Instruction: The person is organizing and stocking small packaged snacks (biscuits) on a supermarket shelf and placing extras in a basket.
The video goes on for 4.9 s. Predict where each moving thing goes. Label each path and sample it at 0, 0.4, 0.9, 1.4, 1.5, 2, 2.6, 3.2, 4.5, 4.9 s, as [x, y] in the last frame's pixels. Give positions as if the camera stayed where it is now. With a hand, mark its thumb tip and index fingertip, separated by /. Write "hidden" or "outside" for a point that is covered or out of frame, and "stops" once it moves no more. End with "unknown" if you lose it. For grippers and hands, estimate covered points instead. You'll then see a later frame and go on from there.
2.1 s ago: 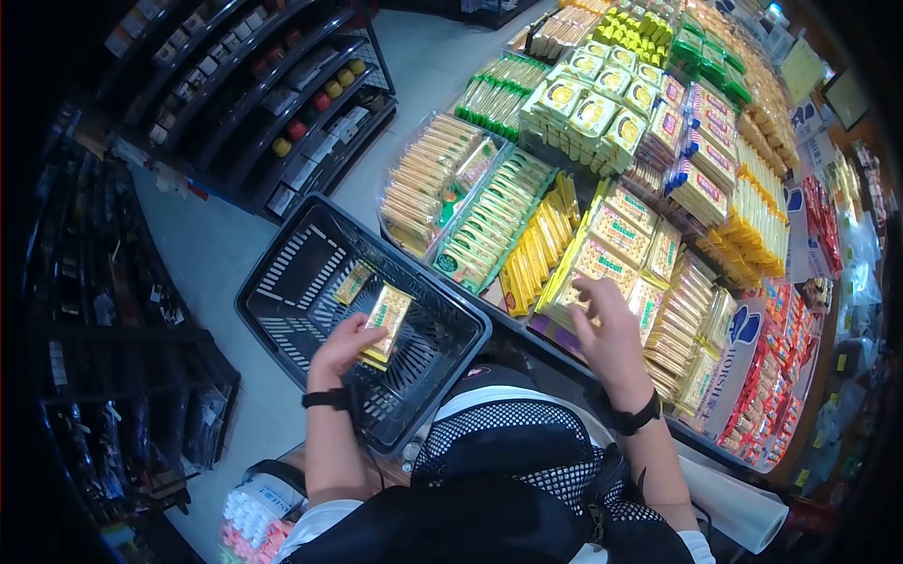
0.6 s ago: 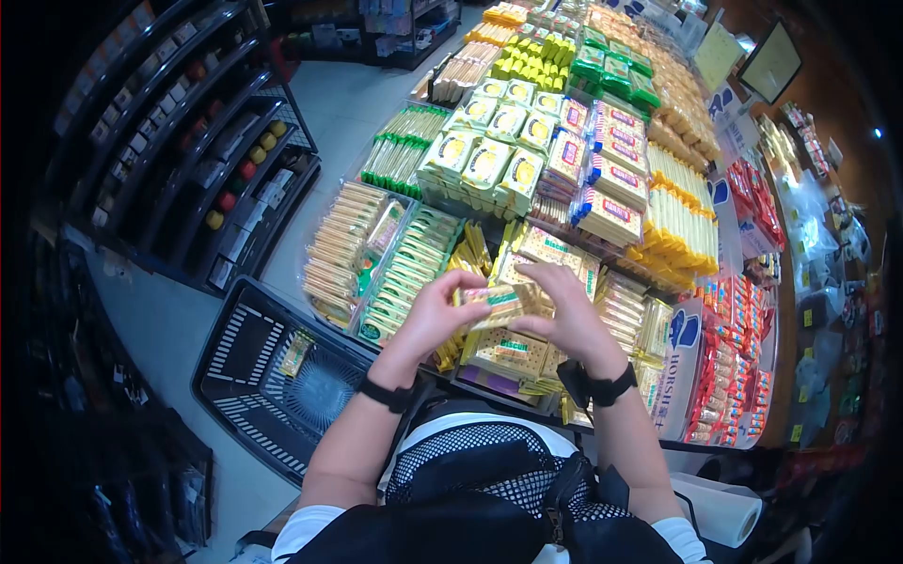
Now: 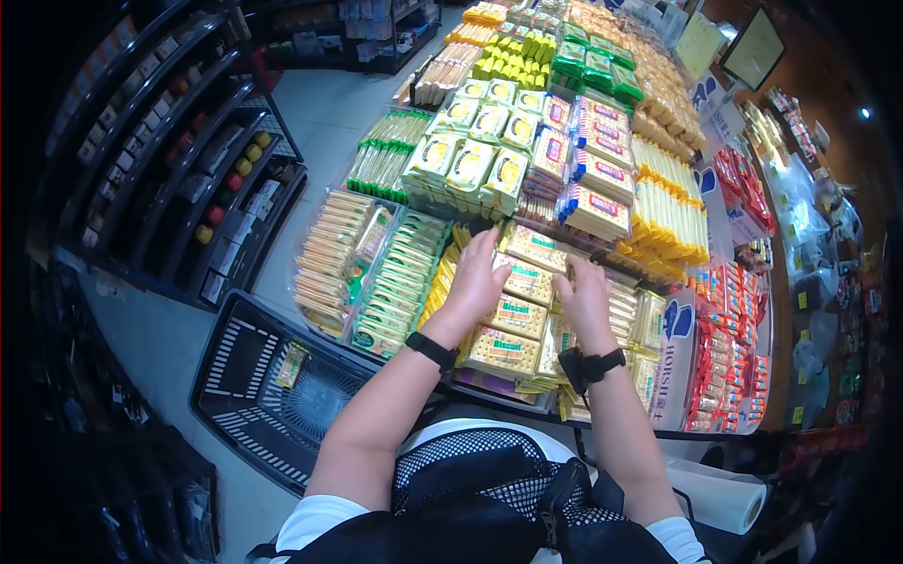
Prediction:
black plastic shopping basket: [289, 395] [289, 395] [289, 395] [289, 395] [289, 395] [289, 395] [289, 395] [289, 395] [306, 450] [306, 524]
yellow biscuit packet: [526, 279] [498, 295] [529, 285] stops
yellow biscuit packet: [291, 365] [291, 365] [297, 367] [314, 350] [284, 362] [446, 334] [498, 345] stops
left hand: [508, 267]/[492, 230] [492, 278]/[481, 246] [288, 377]/[272, 367] [307, 364]/[301, 368] [276, 364]/[277, 365] [459, 343]/[455, 323] [478, 309]/[469, 290] [451, 288]/[448, 274] [386, 508]/[358, 494] [341, 533]/[300, 532]
right hand: [555, 280]/[569, 259] [548, 295]/[563, 269] [490, 357]/[487, 345] [495, 362]/[493, 349] [478, 361]/[476, 347] [472, 368]/[477, 316] [522, 333]/[529, 300] [541, 347]/[550, 325] [445, 448]/[448, 450] [419, 439]/[415, 439]

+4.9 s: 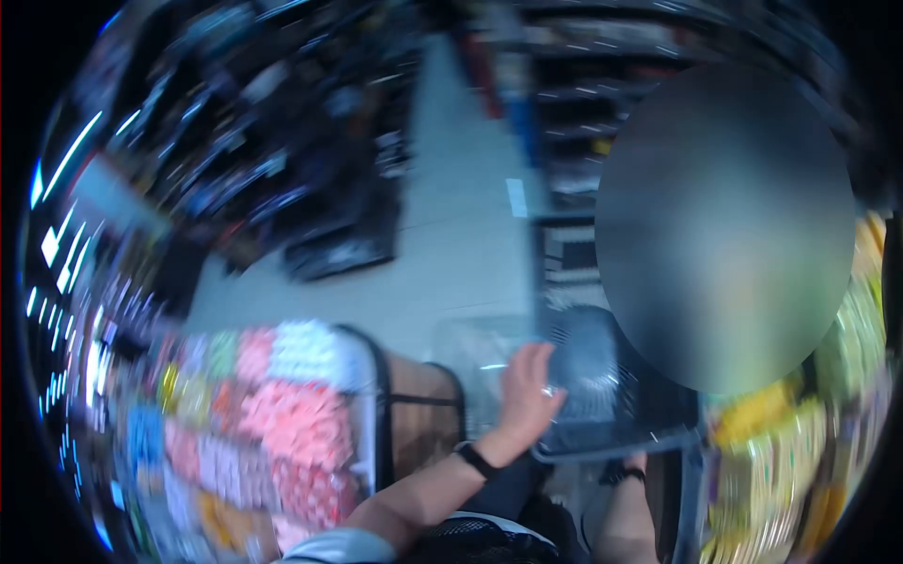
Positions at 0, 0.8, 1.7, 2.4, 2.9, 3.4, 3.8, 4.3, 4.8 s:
black plastic shopping basket: [614, 352] [636, 346] [622, 380] [609, 376] [620, 395] [612, 436] [613, 446] [647, 454] [639, 471]
left hand: [566, 392]/[551, 350] [582, 423]/[561, 387] [566, 466]/[550, 436] [571, 463]/[569, 429] [561, 486]/[569, 451] [553, 536]/[560, 504] [560, 546]/[567, 519] [574, 531]/[579, 502] [559, 542]/[544, 520]
right hand: [628, 419]/[623, 416] [598, 441]/[593, 437] [565, 475]/[561, 470] [602, 528]/[604, 524] [597, 501]/[601, 496] [584, 486]/[585, 481] [582, 510]/[578, 504] outside [819, 514]/[822, 503]

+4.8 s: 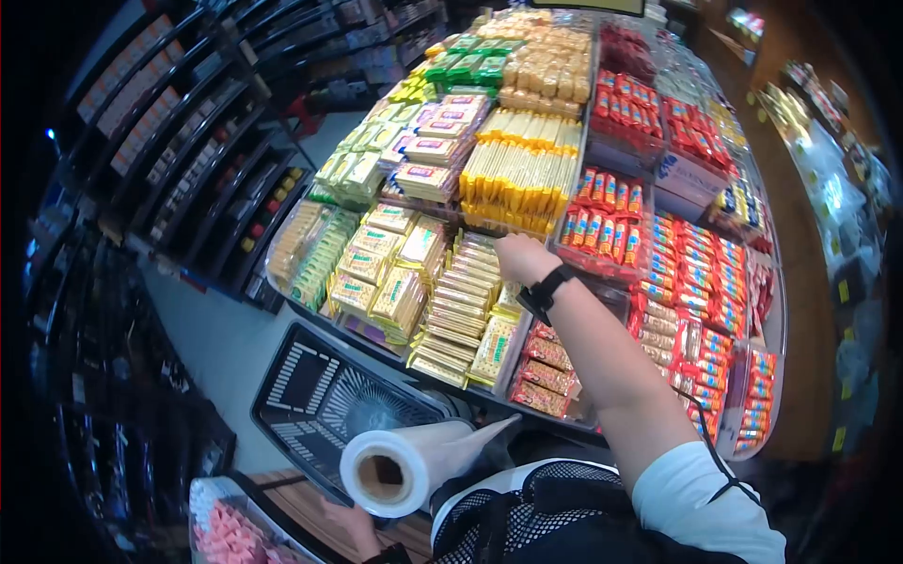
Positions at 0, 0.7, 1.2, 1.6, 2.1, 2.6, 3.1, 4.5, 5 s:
bunch of yellow biscuit packets: hidden [511, 268] [514, 290] [448, 320] [435, 323] [394, 385] [432, 440] hidden hidden
bunch of yellow biscuit packets: hidden hidden hidden hidden hidden hidden hidden [475, 297] [522, 288]
left hand: [357, 496]/[323, 491] [493, 352]/[483, 334] [485, 343]/[478, 329] [433, 316]/[441, 305] [406, 328]/[425, 314] [382, 395]/[381, 364] [427, 442]/[420, 429] [492, 329]/[491, 318] [511, 328]/[499, 314]
right hand: [510, 262]/[505, 257] [528, 258]/[524, 248] [523, 290]/[526, 294] [456, 330]/[468, 318] [467, 299]/[463, 284] [423, 368]/[410, 336] [459, 359]/[450, 334] [528, 320]/[530, 297] [546, 303]/[548, 285]

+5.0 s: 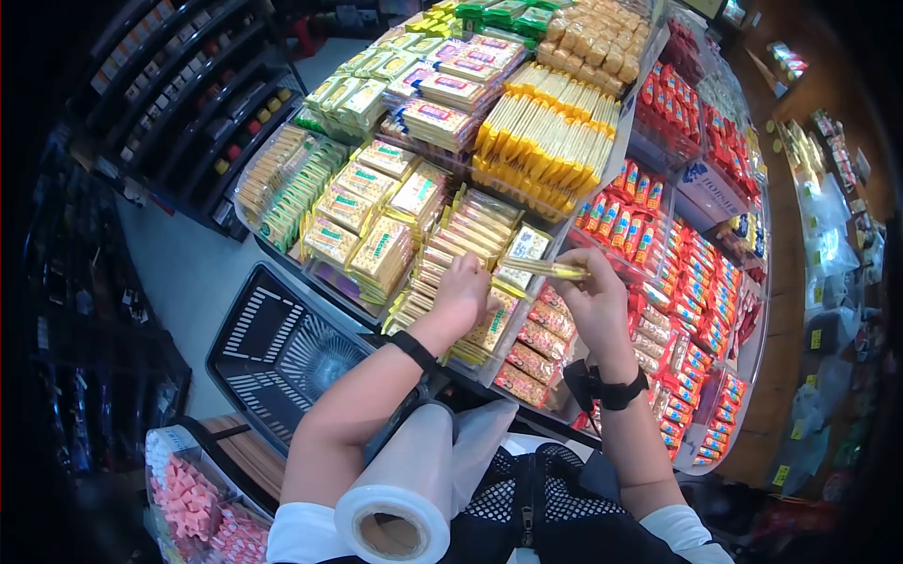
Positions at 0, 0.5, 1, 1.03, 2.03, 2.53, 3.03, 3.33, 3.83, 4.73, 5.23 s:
bunch of yellow biscuit packets: [543, 268] [534, 276] [390, 365] [385, 365] [360, 413] [389, 403] [374, 405] stops
stack of yellow biscuit packets: hidden hidden hidden hidden hidden hidden hidden [422, 341] [422, 341] [423, 337] [354, 331]
left hand: [502, 299]/[490, 281] [488, 283]/[477, 279] [400, 317]/[422, 306] [404, 328]/[423, 310] [373, 399]/[368, 387] [400, 390]/[395, 386] [342, 348]/[343, 344] [288, 313]/[287, 305] [409, 332]/[446, 299] [407, 335]/[418, 319] [347, 354]/[338, 329]
right hand: [556, 284]/[564, 264] [562, 301]/[562, 277] [443, 328]/[424, 316] [438, 325]/[415, 314] [493, 375]/[486, 354] [532, 355]/[526, 336] [562, 339]/[558, 322] [524, 326]/[523, 311] [527, 339]/[528, 325] [458, 349]/[450, 333] [462, 348]/[445, 327]

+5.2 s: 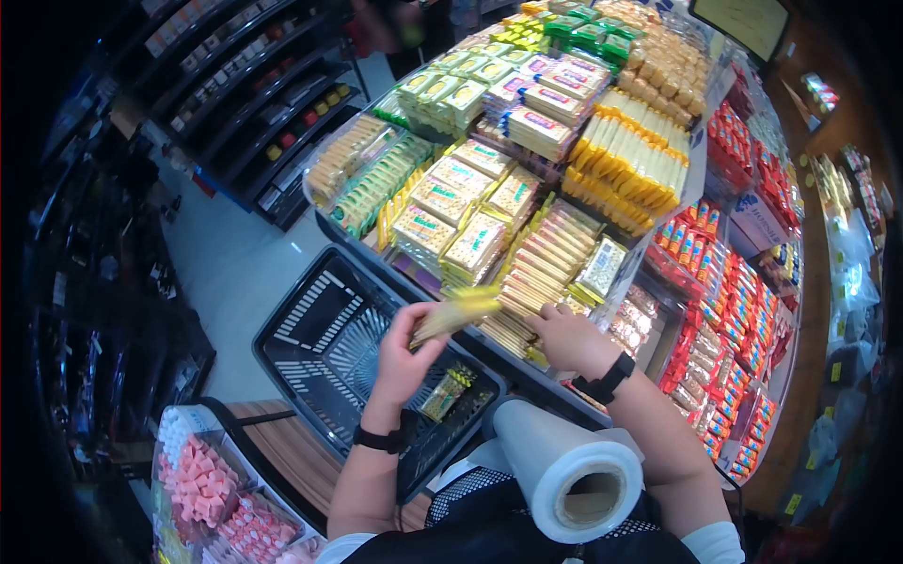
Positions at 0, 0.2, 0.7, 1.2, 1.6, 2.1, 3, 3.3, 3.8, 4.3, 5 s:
stack of yellow biscuit packets: [454, 314] [378, 336] [401, 372] [411, 378] [415, 371] [436, 379] [440, 396] stops
stack of yellow biscuit packets: hidden hidden hidden hidden hidden hidden [522, 293] [524, 302] [519, 318] [384, 356] [437, 378]
left hand: [442, 337]/[436, 311] [375, 351]/[380, 332] [405, 377]/[400, 370] [415, 381]/[414, 378] [419, 381]/[416, 384] [424, 388]/[418, 377] [496, 325]/[515, 299] [510, 320]/[528, 295] [503, 333]/[513, 322] [376, 366]/[363, 351] [442, 375]/[435, 365]
right hand: [549, 344]/[532, 323] [548, 355]/[532, 332] [554, 357]/[540, 333] [552, 354]/[538, 331] [553, 352]/[541, 329] [552, 350]/[540, 326] [550, 325]/[547, 316] [552, 337]/[549, 326] [562, 343]/[546, 329] [565, 351]/[553, 325] [568, 342]/[562, 322]

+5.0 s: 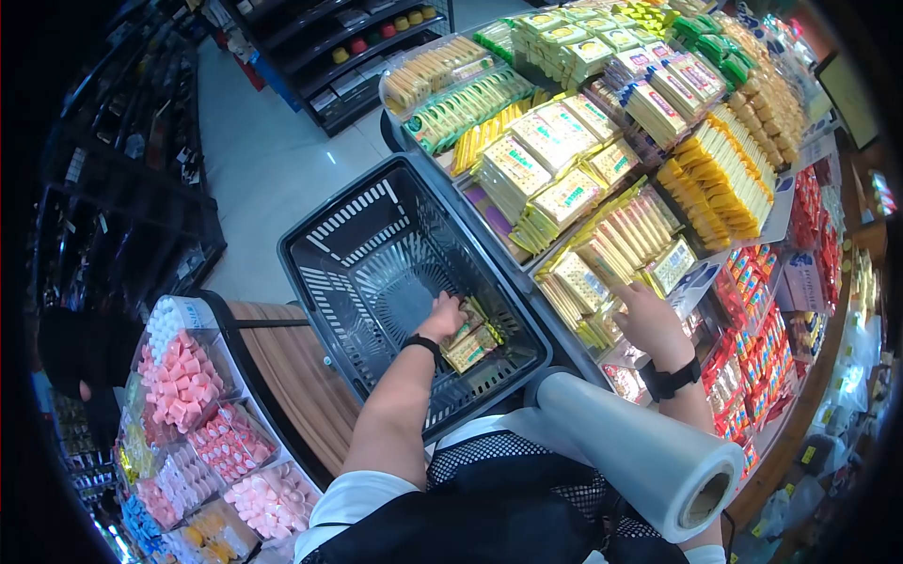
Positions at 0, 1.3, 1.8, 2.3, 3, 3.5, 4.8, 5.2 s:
stack of yellow biscuit packets: [460, 319] [462, 340] [462, 340] [462, 340] [462, 340] [462, 340] [462, 340] hidden
stack of yellow biscuit packets: hidden [598, 273] [654, 270] [398, 242] [448, 313] [450, 297] stops
stack of yellow biscuit packets: hidden hidden hidden hidden [619, 251] [619, 251] [606, 234] [580, 225]
left hand: [464, 317]/[458, 304] [582, 287]/[586, 281] [653, 294]/[637, 245] [404, 242]/[398, 218] [450, 313]/[442, 301] [439, 293]/[436, 275] [610, 251]/[613, 196] [590, 244]/[586, 213]
right hand: [617, 316]/[616, 294] [619, 299]/[621, 285] [659, 299]/[668, 257] [664, 300]/[668, 280] [645, 291]/[643, 283] [643, 282]/[644, 274] [622, 267]/[643, 238] [629, 285]/[638, 262]

